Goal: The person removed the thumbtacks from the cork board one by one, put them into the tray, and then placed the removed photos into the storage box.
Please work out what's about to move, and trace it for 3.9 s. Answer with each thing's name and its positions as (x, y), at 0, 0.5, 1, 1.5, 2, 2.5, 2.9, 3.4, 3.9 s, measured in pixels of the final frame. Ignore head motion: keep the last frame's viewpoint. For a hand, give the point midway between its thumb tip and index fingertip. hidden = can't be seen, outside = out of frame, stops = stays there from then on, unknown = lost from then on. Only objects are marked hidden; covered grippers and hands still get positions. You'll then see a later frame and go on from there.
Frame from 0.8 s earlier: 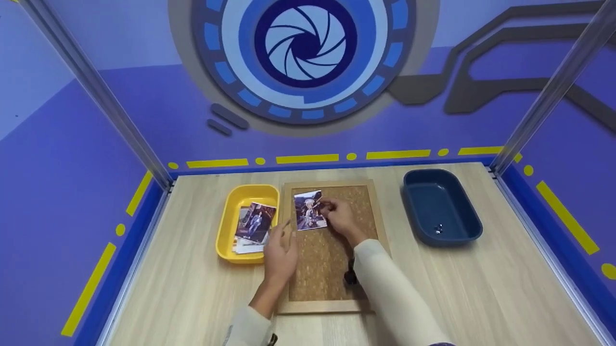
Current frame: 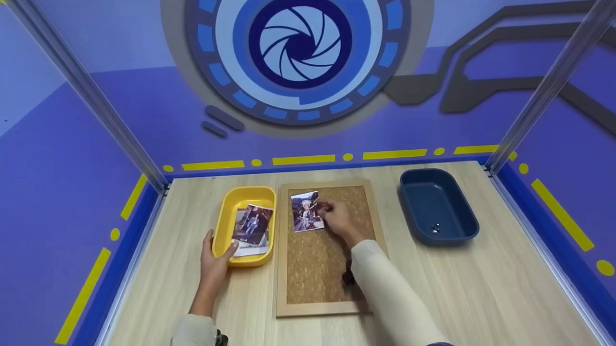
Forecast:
photo of a light-haired character: (307, 211) (308, 212) (313, 208) (314, 207) (316, 212) (298, 210) (276, 217) (259, 225) hidden
right hand: (322, 212) (323, 211) (328, 208) (331, 208) (331, 214) (315, 212) (293, 217) (274, 221) unknown

